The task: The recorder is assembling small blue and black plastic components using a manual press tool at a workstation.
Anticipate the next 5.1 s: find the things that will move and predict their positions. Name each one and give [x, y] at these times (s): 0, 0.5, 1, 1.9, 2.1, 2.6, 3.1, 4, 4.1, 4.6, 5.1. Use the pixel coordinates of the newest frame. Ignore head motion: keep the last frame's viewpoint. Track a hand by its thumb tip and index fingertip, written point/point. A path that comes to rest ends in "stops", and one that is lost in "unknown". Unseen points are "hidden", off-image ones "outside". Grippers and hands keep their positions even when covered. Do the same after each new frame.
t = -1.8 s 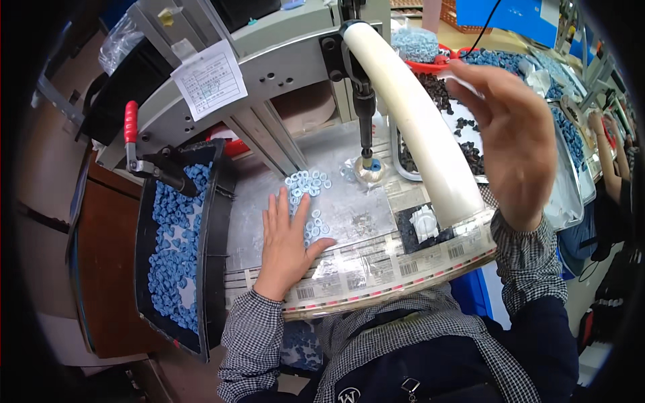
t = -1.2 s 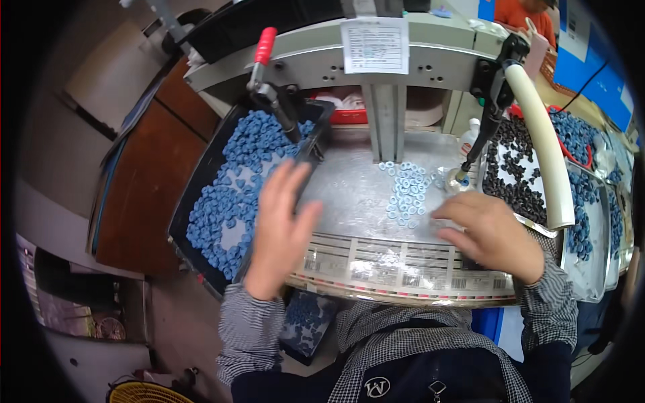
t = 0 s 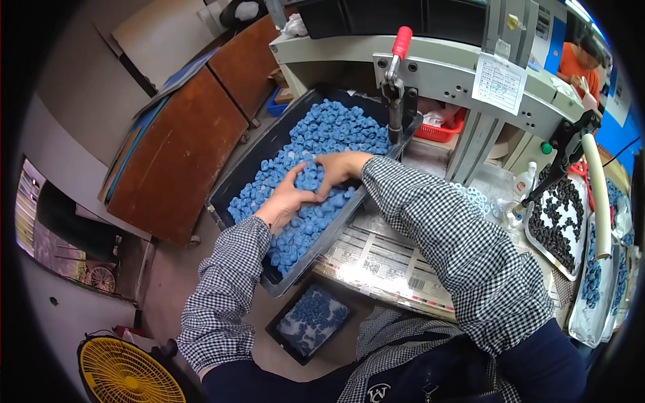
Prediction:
handful of blue plastic parts: [312, 179] [308, 177] [301, 166] [419, 180] [413, 183] [424, 184] [424, 184] [424, 184] [424, 184] [424, 184] hidden
handful of blue plastic parts: hidden hidden hidden hidden hidden hidden [315, 208] [296, 172] [316, 169] [411, 180] [424, 204]
left hand: [321, 194]/[312, 170] [288, 152]/[295, 160] [283, 148]/[291, 146] [414, 178]/[408, 171] [409, 178]/[404, 168] [312, 198]/[301, 171] [320, 236]/[300, 192] [313, 178]/[301, 158] [335, 176]/[323, 153] [419, 191]/[399, 159] [430, 288]/[432, 255]
right hand: [322, 201]/[316, 161] [295, 158]/[309, 161] [296, 152]/[305, 142] [421, 185]/[424, 173] [422, 186]/[422, 171] [386, 184]/[382, 169] [333, 209]/[328, 191] [295, 170]/[298, 153] [313, 165]/[314, 144] [415, 179]/[413, 162] [442, 204]/[446, 176]

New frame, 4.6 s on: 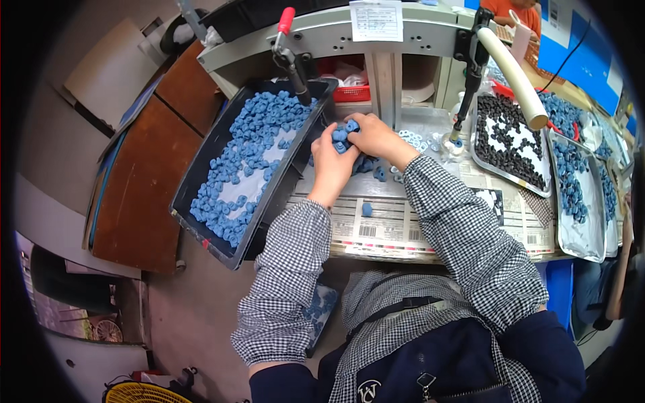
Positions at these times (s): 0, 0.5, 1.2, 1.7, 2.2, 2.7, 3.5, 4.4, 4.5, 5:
small black plastic plug: hidden hidden hidden hidden hidden hidden [503, 199] [452, 199] [450, 202] [451, 205]
left hand: [356, 145]/[331, 123] [389, 233]/[380, 199] [354, 169]/[350, 155] [361, 200]/[357, 179] [342, 173]/[341, 156] [359, 165]/[357, 151] [420, 176]/[422, 169] [437, 207]/[441, 198] [437, 205]/[442, 198] [432, 207]/[435, 198]
right hand: [349, 135]/[347, 122] [367, 142]/[364, 117] [525, 192]/[527, 179] [513, 121]/[514, 110] [541, 141]/[539, 138] [520, 130]/[522, 130] [508, 210]/[507, 193] [452, 211]/[453, 188] [451, 213]/[452, 191] [454, 216]/[451, 195]

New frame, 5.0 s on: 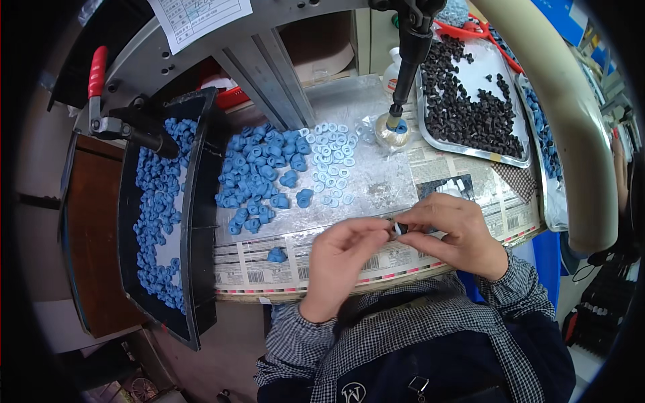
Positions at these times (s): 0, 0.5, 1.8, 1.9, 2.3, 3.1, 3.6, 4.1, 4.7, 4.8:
cream press lever handle: [569, 101] [569, 101] [569, 101] [569, 101] [569, 101] hidden hidden hidden hidden [617, 109]
small black plastic plug: [403, 229] [476, 183] [409, 217] [410, 217] [411, 224] hidden hidden hidden hidden hidden
pale blue ring washer: [397, 229] [471, 182] [403, 217] [405, 217] [407, 224] hidden hidden hidden hidden hidden
blue plastic housing: [304, 197] [295, 199] [396, 219] [397, 219] [404, 223] [383, 192] [362, 163] [394, 129] stops
left hand: [377, 234]/[380, 219] [305, 206]/[300, 189] [398, 233]/[392, 214] [398, 233]/[391, 213] [399, 235]/[397, 218] unknown
right hand: [409, 240]/[401, 216] [477, 195]/[475, 173] [410, 231]/[407, 204] [413, 231]/[410, 205] [411, 237]/[413, 213] [402, 130]/[395, 111] [559, 149]/[563, 141] [511, 6]/outside unknown

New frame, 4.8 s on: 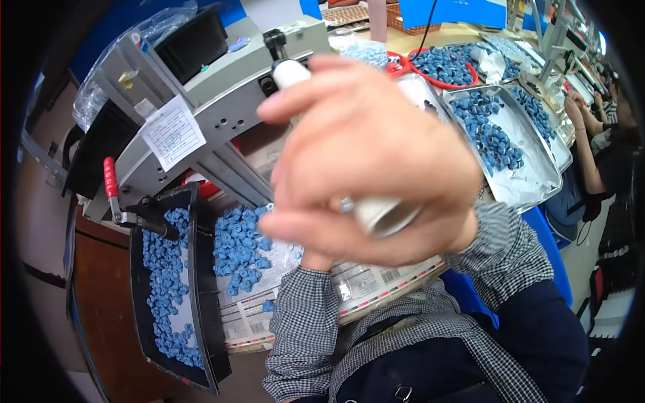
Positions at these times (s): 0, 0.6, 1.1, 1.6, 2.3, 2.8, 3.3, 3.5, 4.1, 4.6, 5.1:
cream press lever handle: [338, 146] [415, 123] stops
small black plastic plug: hidden hidden hidden hidden [370, 223] [367, 236] [387, 222] [402, 195] [412, 202] [404, 221] [366, 243]
pale blue ring washer: hidden hidden hidden hidden [361, 228] [365, 239] [381, 225] [406, 193] [408, 203] [386, 224] [362, 245]
blue plastic housing: [268, 306] [268, 306] [268, 306] [268, 306] [268, 306] [268, 306] [268, 306] [268, 306] [323, 267] [342, 252] [354, 247]
left hand: [334, 189]/[314, 168] [282, 203]/[268, 180] [302, 228]/[302, 225] [304, 219]/[303, 213] [353, 230]/[357, 220] [360, 243]/[360, 236] [326, 271]/[318, 258] [275, 302]/[264, 295] [305, 264]/[320, 257] [341, 258]/[339, 246] [355, 257]/[351, 244]
right hand: [277, 220]/[291, 204] [412, 139]/[408, 134] [408, 140]/[401, 134] [401, 144]/[398, 138] [381, 230]/[367, 215] [378, 242]/[363, 229] [391, 233]/[378, 218] [411, 203]/[402, 190] [415, 210]/[408, 196] [408, 230]/[405, 220] [375, 252]/[364, 231]

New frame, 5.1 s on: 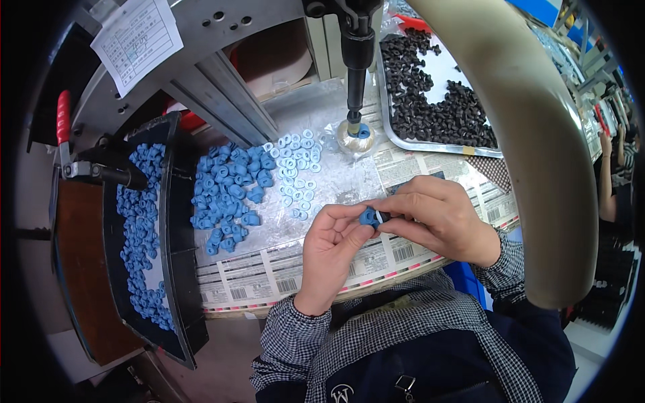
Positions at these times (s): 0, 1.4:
cream press lever handle: [529, 126] [462, 59]
left hand: [367, 228]/[363, 210] [504, 134]/[534, 112]
right hand: [392, 227]/[385, 201] [416, 110]/[406, 91]

